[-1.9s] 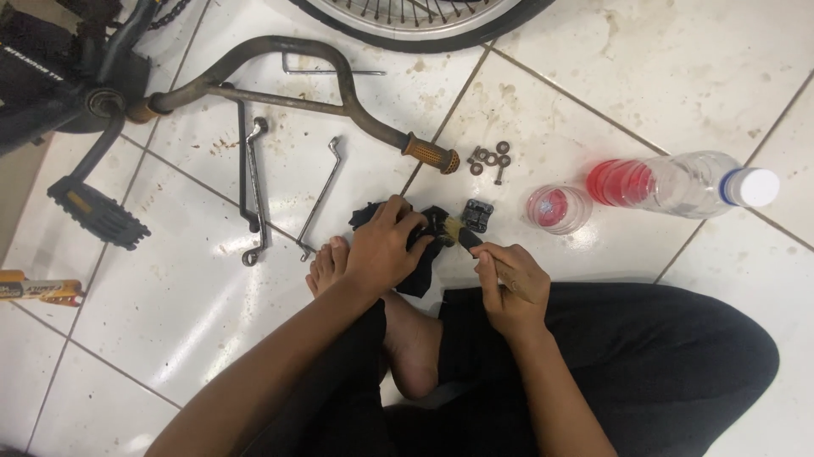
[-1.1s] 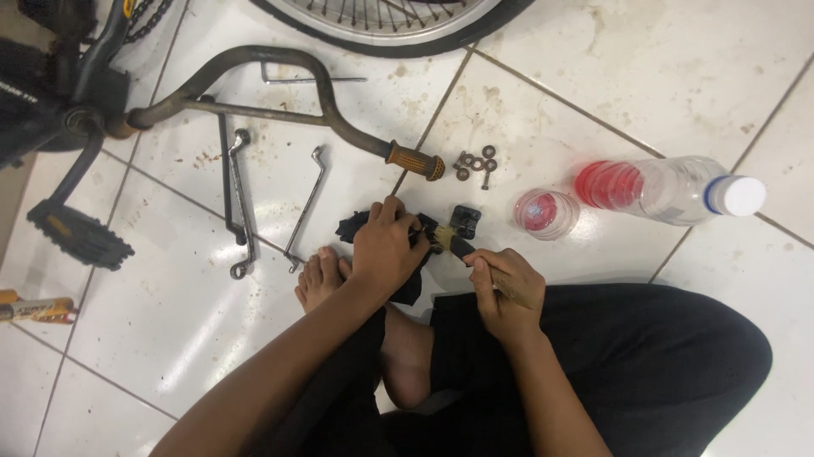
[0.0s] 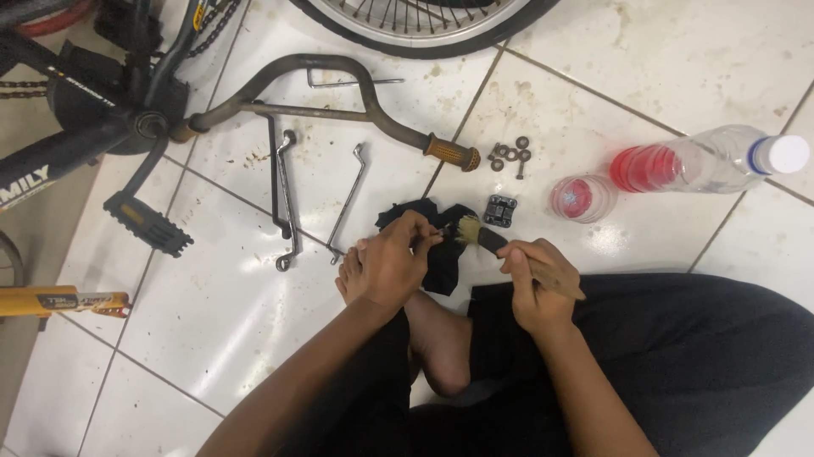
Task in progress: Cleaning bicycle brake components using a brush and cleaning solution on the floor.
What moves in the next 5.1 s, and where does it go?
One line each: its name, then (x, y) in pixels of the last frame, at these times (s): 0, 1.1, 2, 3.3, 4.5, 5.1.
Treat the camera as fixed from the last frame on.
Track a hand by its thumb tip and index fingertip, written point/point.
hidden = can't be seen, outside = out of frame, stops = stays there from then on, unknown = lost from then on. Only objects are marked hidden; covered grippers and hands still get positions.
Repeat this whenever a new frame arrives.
left hand: (428, 240)/(422, 237) (432, 250)/(430, 252) (430, 249)/(427, 247) (437, 233)/(444, 229) (437, 236)/(433, 230) (435, 236)/(435, 233)

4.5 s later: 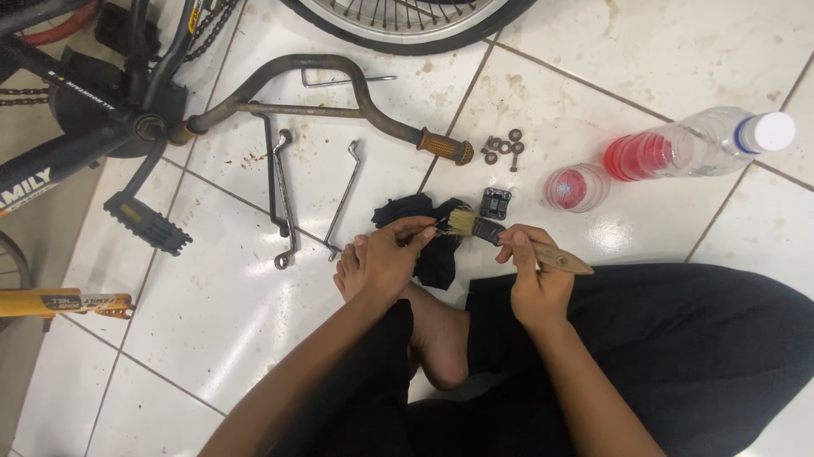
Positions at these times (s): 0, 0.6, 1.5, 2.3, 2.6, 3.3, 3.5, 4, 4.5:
wooden-handled paintbrush: (519, 244) (505, 241) (501, 252) (492, 258) (481, 262) (505, 243) (494, 250) (500, 248) (518, 239)
right hand: (519, 231)/(496, 239) (500, 231)/(487, 237) (496, 236)/(479, 244) (484, 245)/(472, 252) (471, 250)/(463, 254) (501, 233)/(485, 241) (489, 236)/(475, 247) (494, 232)/(481, 242) (512, 228)/(496, 242)

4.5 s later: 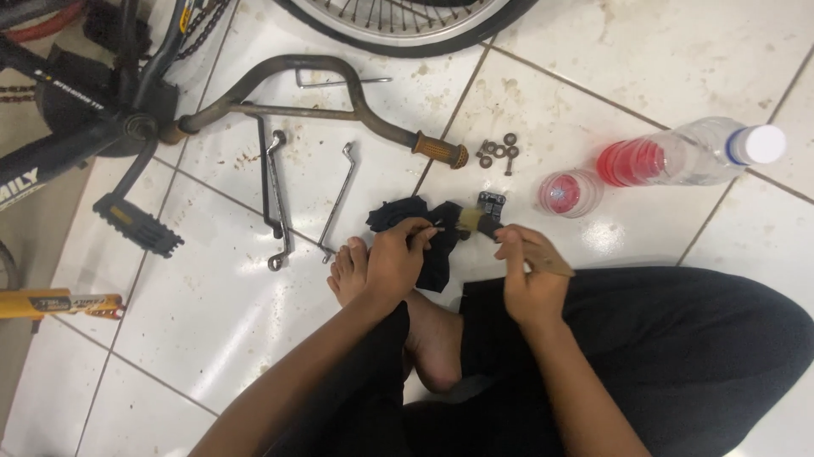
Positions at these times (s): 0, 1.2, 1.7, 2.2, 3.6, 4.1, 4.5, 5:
wooden-handled paintbrush: (514, 242) (539, 234) (557, 241) (561, 236) (495, 257) (506, 247) (497, 244) (488, 249)
long metal bolt: (510, 165) (510, 165) (505, 169) (500, 173) (443, 212) (441, 211) (435, 213) (433, 214)
left hand: (432, 229)/(429, 228) (465, 198)/(461, 189) (507, 180)/(495, 171) (491, 188)/(491, 175) (442, 219)/(437, 211) (437, 216)/(436, 201) (430, 216)/(430, 207) (427, 217)/(428, 208)
right hand: (509, 231)/(492, 246) (538, 226)/(523, 225) (551, 235)/(544, 241) (555, 228)/(544, 227) (489, 247)/(476, 250) (501, 238)/(488, 238) (495, 237)/(482, 237) (484, 239)/(474, 240)

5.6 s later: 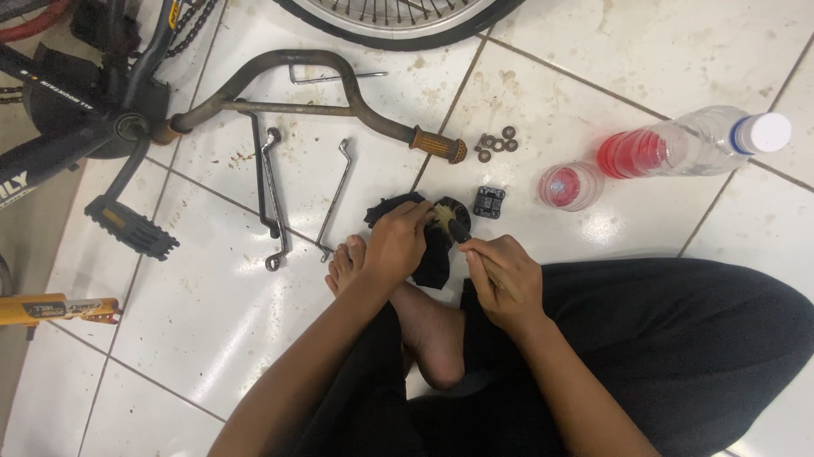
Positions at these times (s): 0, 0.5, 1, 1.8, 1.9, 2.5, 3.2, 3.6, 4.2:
wooden-handled paintbrush: (476, 255) (477, 252) (487, 255) (476, 258) (478, 261) (486, 251) (496, 249) (496, 249) (513, 242)
left hand: (424, 212)/(430, 203) (432, 212)/(435, 206) (431, 209)/(435, 207) (435, 204)/(433, 207) (428, 200)/(430, 208) (427, 200)/(433, 216) (436, 209)/(436, 212) (442, 212)/(441, 210) (443, 210)/(441, 208)
right hand: (469, 244)/(463, 242) (467, 244)/(462, 239) (478, 244)/(472, 243) (467, 247)/(464, 245) (468, 249)/(464, 250) (477, 245)/(469, 242) (491, 237)/(481, 242) (496, 239)/(483, 243) (508, 232)/(493, 237)

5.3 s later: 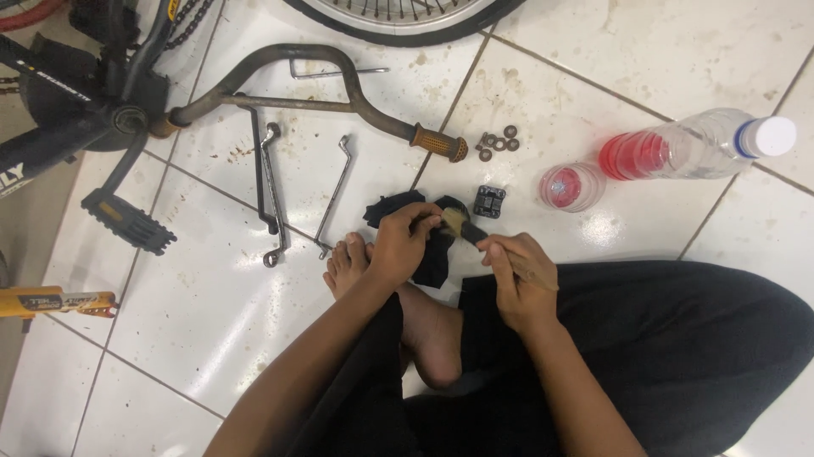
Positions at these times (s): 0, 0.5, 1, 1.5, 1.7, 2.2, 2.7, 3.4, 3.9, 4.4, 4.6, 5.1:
wooden-handled paintbrush: (496, 253) (502, 251) (495, 253) (510, 249) (524, 243) (525, 245) (531, 234) (525, 232) (525, 232) (528, 228) (530, 226) (539, 226)
short metal bolt: (480, 145) (480, 145) (480, 145) (480, 145) (480, 145) (480, 145) hidden hidden hidden (471, 159) (474, 160) (475, 164)
left hand: (436, 215)/(441, 212) (434, 215)/(438, 213) (434, 215)/(439, 213) (431, 215)/(434, 214) (436, 222)/(438, 219) (447, 218)/(437, 214) (460, 165)/(465, 147) (465, 156)/(459, 139) (459, 162)/(456, 155) (463, 164)/(457, 158) (463, 167)/(464, 161) (469, 176)/(473, 149)
right hand: (498, 239)/(480, 246) (498, 241)/(480, 246) (496, 240)/(479, 246) (510, 238)/(489, 244) (524, 233)/(499, 235) (525, 235)/(506, 232) (524, 227)/(510, 225) (517, 231)/(508, 222) (517, 232)/(509, 227) (516, 223)/(508, 224) (522, 215)/(508, 219) (534, 212)/(517, 224)

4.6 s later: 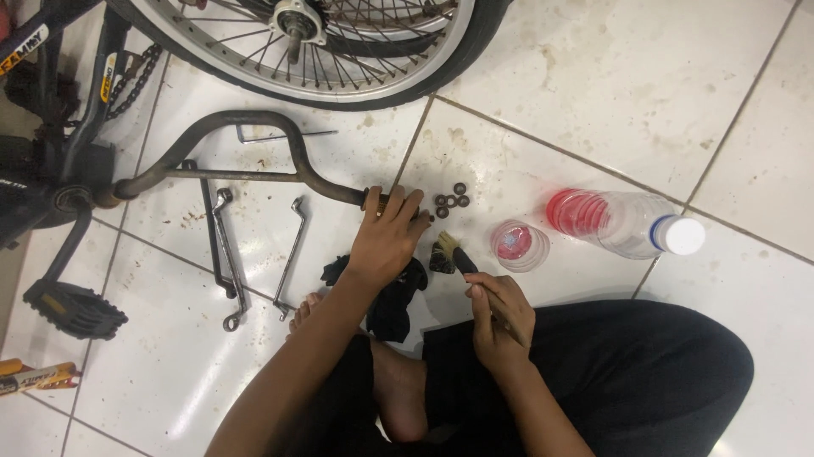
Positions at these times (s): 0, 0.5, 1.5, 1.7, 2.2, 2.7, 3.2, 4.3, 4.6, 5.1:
wooden-handled paintbrush: (483, 289) (490, 292) (466, 341) (467, 346) (461, 342) (460, 336) (454, 345) (461, 329) (455, 326) (452, 328)
short metal bolt: (430, 217) (428, 227) (419, 264) (418, 263) (413, 261) (410, 258) (406, 256) (412, 261) (408, 258) (407, 255)
left hand: (422, 220)/(422, 216) (425, 235)/(426, 210) (421, 269)/(418, 258) (418, 269)/(414, 258) (416, 266)/(414, 255) (408, 263)/(408, 255) (402, 258)/(402, 254) stops
right hand: (475, 280)/(462, 282) (484, 280)/(471, 288) (453, 335)/(445, 327) (455, 339)/(449, 332) (447, 334)/(445, 327) (448, 332)/(443, 325) (443, 340)/(434, 335) (453, 317)/(443, 313) (446, 315)/(439, 312) (445, 321)/(436, 315)

